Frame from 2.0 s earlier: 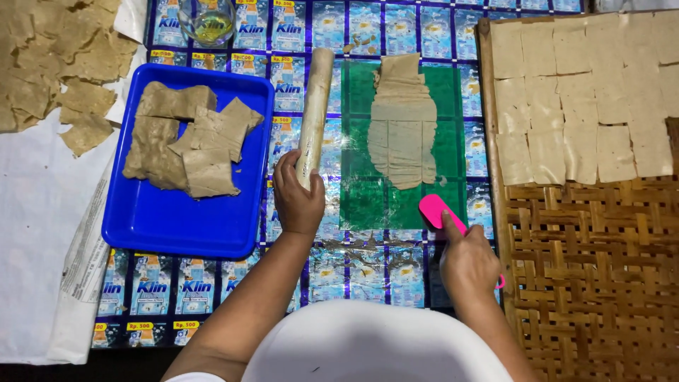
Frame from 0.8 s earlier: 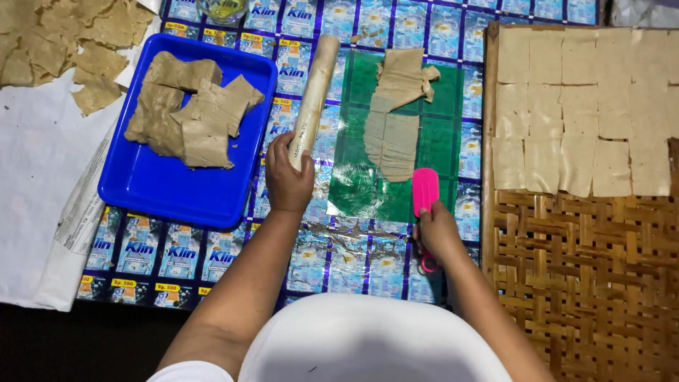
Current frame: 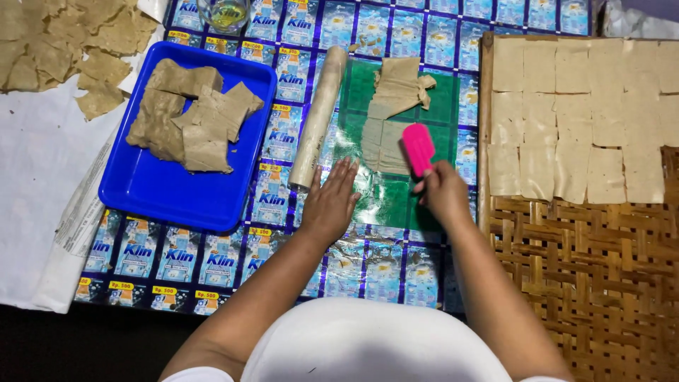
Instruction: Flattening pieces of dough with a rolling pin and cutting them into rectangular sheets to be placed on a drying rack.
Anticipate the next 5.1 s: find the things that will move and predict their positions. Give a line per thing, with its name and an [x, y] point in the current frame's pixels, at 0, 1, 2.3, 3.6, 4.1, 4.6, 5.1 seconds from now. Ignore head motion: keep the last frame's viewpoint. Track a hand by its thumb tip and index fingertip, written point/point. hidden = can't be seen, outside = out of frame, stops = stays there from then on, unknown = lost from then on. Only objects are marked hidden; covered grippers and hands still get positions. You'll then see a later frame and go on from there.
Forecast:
pink plastic spatula: [424, 168] [414, 167] [456, 171] [460, 177] stops
rectangular dough sheet: [395, 149] [378, 153] [466, 209] outside outside outside outside
left hand: [360, 193]/[356, 166] [346, 137]/[374, 138] [455, 172]/[453, 173] [407, 198]/[409, 178] stops
right hand: [427, 172]/[425, 176] [424, 188]/[417, 159] [508, 185]/[472, 189] outside outside outside outside

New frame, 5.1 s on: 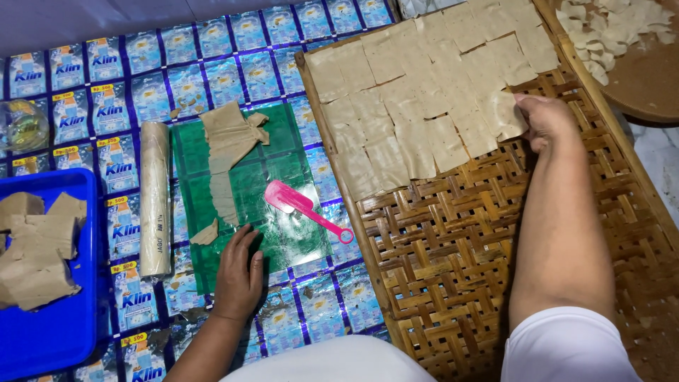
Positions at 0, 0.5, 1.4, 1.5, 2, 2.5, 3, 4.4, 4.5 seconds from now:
pink plastic spatula: [309, 211] [309, 211] [311, 206] [307, 207] [253, 216] [275, 175] [234, 163] [247, 168] [248, 171]
rectangular dough sheet: [504, 116] [477, 138] stops
large flattened dough piece: [231, 137] [231, 137] [231, 137] [231, 137] [240, 143] [228, 140] [230, 131] [239, 149] [240, 148]
small dough scrap: [206, 233] [206, 233] [206, 233] [206, 233] [221, 237] [226, 184] hidden hidden hidden
left hand: [261, 254]/[257, 233] [262, 253]/[256, 232] [251, 244]/[250, 225] [245, 248]/[242, 228] [222, 250]/[221, 232] [222, 187]/[227, 173] [228, 153]/[198, 130] [239, 172]/[230, 145] [237, 171]/[232, 145]
right hand: [524, 100]/[516, 99] [529, 138]/[527, 135] [314, 227]/[315, 203] [322, 219]/[313, 203] [277, 221]/[258, 214] [290, 181]/[287, 171] [267, 195]/[257, 163] [287, 186]/[268, 176] [287, 190]/[268, 175]

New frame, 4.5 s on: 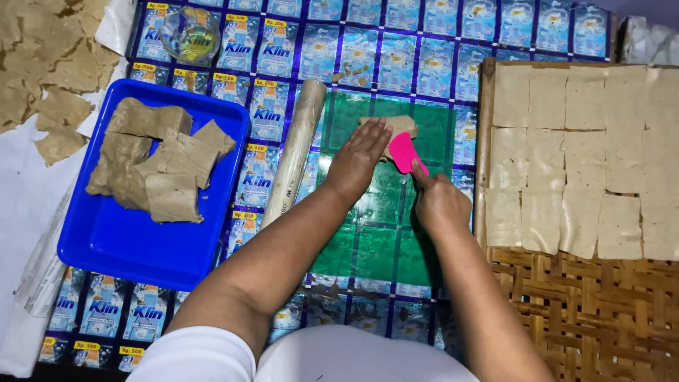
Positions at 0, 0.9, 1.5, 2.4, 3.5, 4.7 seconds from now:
pale rolling pin: [294, 158] [388, 152] [379, 142] [380, 146] [385, 179] [391, 174]
pink plastic spatula: [417, 167] [380, 277] stops
left hand: [385, 154]/[393, 128] [360, 174]/[371, 137] [366, 114]/[355, 125] [365, 121]/[357, 127] [361, 181]/[352, 146] [362, 139]/[347, 108]
right hand: [426, 190]/[411, 168] [414, 136]/[433, 139] [426, 121]/[433, 137] [433, 129]/[441, 134] [421, 177]/[442, 146] [421, 135]/[437, 114]

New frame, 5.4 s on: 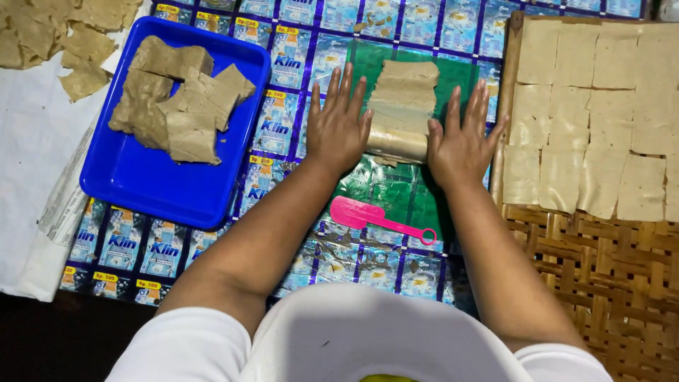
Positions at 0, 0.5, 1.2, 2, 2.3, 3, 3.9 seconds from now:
pale rolling pin: [398, 143] [404, 143] [405, 143] [466, 105] [405, 169] [403, 151] [408, 181]
left hand: [371, 111]/[364, 79] [377, 111]/[366, 84] [387, 114]/[372, 87] [411, 164]/[397, 155] [365, 131]/[366, 98] [376, 116]/[374, 89] [369, 188]/[366, 155]
right hand: [431, 120]/[456, 89] [443, 119]/[466, 96] [436, 128]/[457, 101] [477, 171]/[507, 140] [443, 197]/[446, 160] [433, 144]/[453, 116] [426, 211]/[461, 174]

